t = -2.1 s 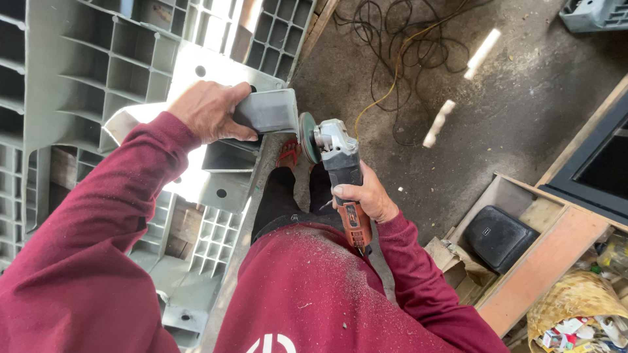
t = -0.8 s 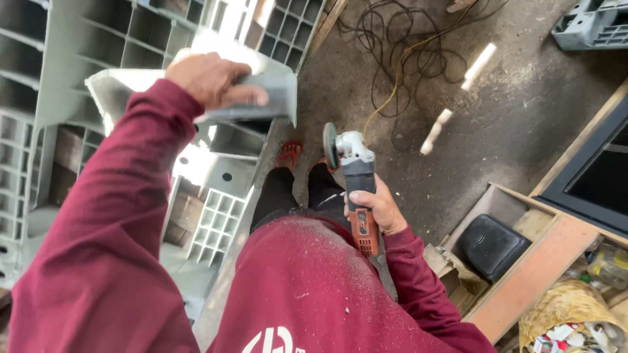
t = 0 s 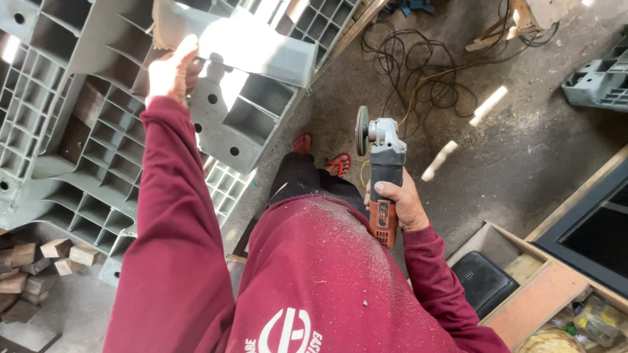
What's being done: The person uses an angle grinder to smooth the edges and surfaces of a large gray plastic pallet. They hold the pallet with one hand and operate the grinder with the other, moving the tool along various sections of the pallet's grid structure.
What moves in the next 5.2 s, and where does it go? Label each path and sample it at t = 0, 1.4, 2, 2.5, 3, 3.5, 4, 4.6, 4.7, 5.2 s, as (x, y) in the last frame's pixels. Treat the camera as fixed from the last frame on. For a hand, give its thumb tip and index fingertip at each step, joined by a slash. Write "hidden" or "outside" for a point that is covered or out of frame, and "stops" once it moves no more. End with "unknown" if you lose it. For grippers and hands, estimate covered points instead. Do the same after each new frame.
orange and gray angle grinder: (386, 174) (319, 160) (312, 151) (313, 153) (310, 153) (317, 169) (307, 190) stops
cut gray plastic pallet piece: (234, 42) (255, 63) (251, 65) (261, 64) (242, 66) (229, 81) (269, 122) (256, 125) stops
left hand: (195, 47)/(192, 55) (267, 82)/(211, 20) (291, 101)/(184, 24) (286, 99)/(190, 26) (283, 112)/(174, 26) (254, 111)/(179, 17) (267, 139)/(248, 59) (262, 146)/(245, 65) (259, 149)/(246, 65) (259, 152)/(246, 66)
right hand: (380, 183)/(378, 168) (300, 183)/(325, 161) (293, 170)/(324, 143) (293, 169)/(323, 149) (290, 171)/(325, 138) (298, 188)/(328, 163) (291, 201)/(318, 164) (290, 197)/(301, 161) (288, 193)/(296, 162) (299, 182)/(295, 169)

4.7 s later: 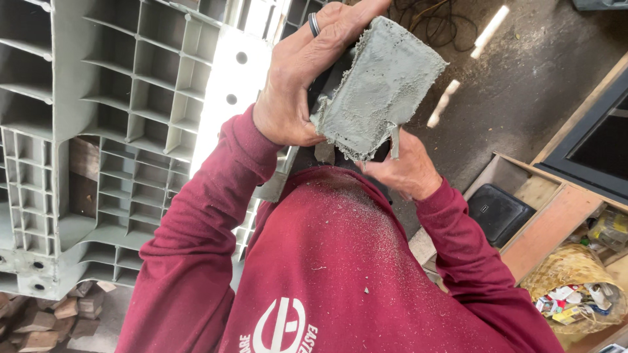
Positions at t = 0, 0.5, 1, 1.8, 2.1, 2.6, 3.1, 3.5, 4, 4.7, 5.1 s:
orange and gray angle grinder: (380, 154) (379, 155) (379, 156) (383, 143) (383, 132) (384, 141) (384, 142) (397, 129) (382, 142) (393, 134) (377, 141)
cut gray plastic pallet piece: (378, 86) (380, 85) (381, 90) (382, 80) (377, 78) (380, 81) (381, 81) (383, 83) (379, 89) (396, 62) (415, 42)
left hand: (376, 114)/(374, 3) (379, 117)/(377, 3) (378, 115)/outside (375, 105)/outside (376, 107)/outside (377, 103)/outside (379, 105)/outside (385, 118)/outside (385, 110)/outside (379, 109)/outside (372, 98)/outside
right hand: (358, 161)/(362, 126) (364, 148)/(356, 134) (365, 160)/(363, 128) (367, 157)/(378, 118) (371, 143)/(383, 102) (371, 151)/(381, 104) (367, 149)/(372, 103) (366, 147)/(384, 97) (366, 152)/(375, 104) (373, 146)/(398, 105) (365, 168)/(380, 122)

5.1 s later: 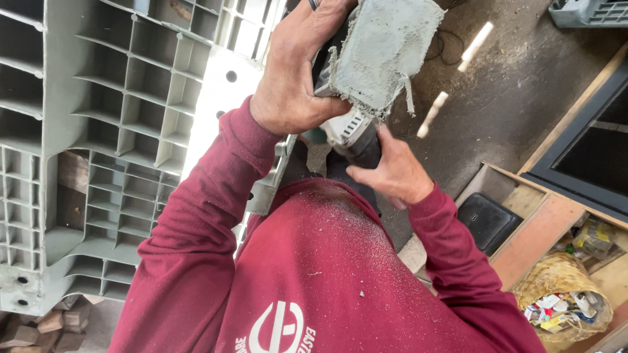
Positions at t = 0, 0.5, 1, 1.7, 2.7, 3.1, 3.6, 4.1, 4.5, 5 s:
orange and gray angle grinder: (361, 145) (365, 142) (423, 94) (419, 73) (422, 74) (425, 75) (422, 79) (424, 81) (412, 96) (410, 89)
cut gray plastic pallet piece: (385, 49) (372, 55) (351, 47) (372, 19) (381, 13) (378, 16) (378, 23) (388, 19) (379, 23) (385, 9)
left hand: (350, 102)/outside (359, 100)/outside (353, 50)/outside (376, 52)/outside (380, 18)/outside (375, 23)/outside (371, 37)/outside (385, 26)/outside (373, 23)/outside (385, 21)/outside
right hand: (351, 171)/(363, 127) (354, 167)/(367, 125) (412, 124)/(427, 81) (415, 99)/(417, 48) (418, 98)/(420, 53) (420, 98)/(421, 52) (419, 103)/(423, 60) (417, 106)/(409, 34) (416, 118)/(419, 85) (408, 109)/(406, 66)

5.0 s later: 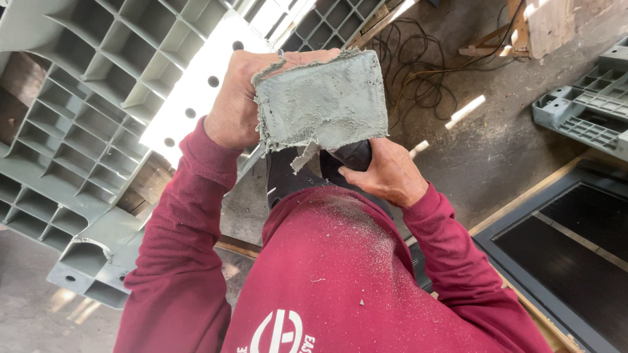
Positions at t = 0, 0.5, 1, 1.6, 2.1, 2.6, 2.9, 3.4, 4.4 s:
orange and gray angle grinder: (353, 155) (370, 155) (373, 150) (394, 150) (391, 148) (412, 158) (436, 174) (483, 119) (426, 107)
cut gray plastic pallet piece: (321, 101) (337, 105) (332, 107) (239, 42) (242, 35) (215, 6) outside outside hidden
left hand: (318, 110)/(328, 61) (324, 115)/(334, 71) (320, 119)/(323, 65) (192, 0)/outside outside outside outside outside (387, 164)/(382, 150)
right hand: (345, 173)/(358, 133) (355, 172)/(376, 134) (357, 159)/(371, 123) (381, 165)/(391, 137) (379, 165)/(386, 137) (394, 171)/(408, 148) (423, 182)/(433, 164) (469, 130)/(467, 115) (421, 136)/(410, 115)

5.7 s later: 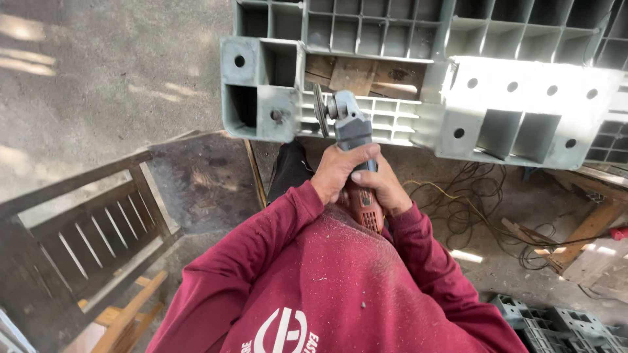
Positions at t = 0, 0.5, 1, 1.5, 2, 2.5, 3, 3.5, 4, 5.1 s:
orange and gray angle grinder: (355, 152) (375, 155) (374, 143) (378, 147) (379, 150) (377, 140) (374, 150) (376, 152) (376, 146) (386, 128)
left hand: (371, 148)/(372, 148) (391, 156)/(389, 163) (389, 143)/(389, 148) (395, 147)/(391, 148) (395, 150)/(392, 149) (392, 134)/(392, 143) (387, 149)/(387, 152) (387, 152)/(387, 155) (389, 144)/(389, 147) (403, 126)/(398, 126)
right hand: (357, 176)/(350, 151) (379, 176)/(363, 168) (378, 163)/(363, 154) (383, 167)/(366, 161) (383, 171)/(367, 163) (376, 156)/(371, 142) (372, 169)/(370, 150) (371, 173)/(371, 152) (372, 165)/(373, 142) (387, 149)/(380, 133)

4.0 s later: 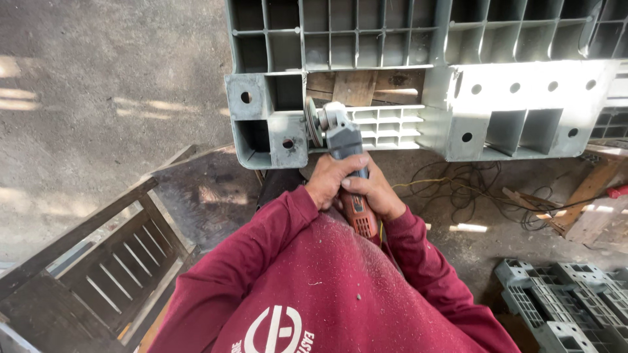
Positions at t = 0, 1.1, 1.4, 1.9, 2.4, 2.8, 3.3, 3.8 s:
orange and gray angle grinder: (348, 160) (357, 141) (355, 142) (354, 142) (355, 144) (356, 142) (355, 146) (354, 155)
left hand: (360, 158)/(362, 159) (372, 140)/(369, 138) (369, 140)/(364, 133) (368, 142)/(366, 137) (368, 142)/(364, 137) (369, 142)/(364, 134) (370, 144)/(366, 137) (368, 152)/(367, 151)
right hand: (345, 180)/(345, 155) (359, 164)/(352, 145) (356, 163)/(351, 144) (353, 165)/(345, 151) (353, 166)/(348, 148) (356, 166)/(347, 147) (355, 168)/(346, 150) (354, 176)/(344, 162)

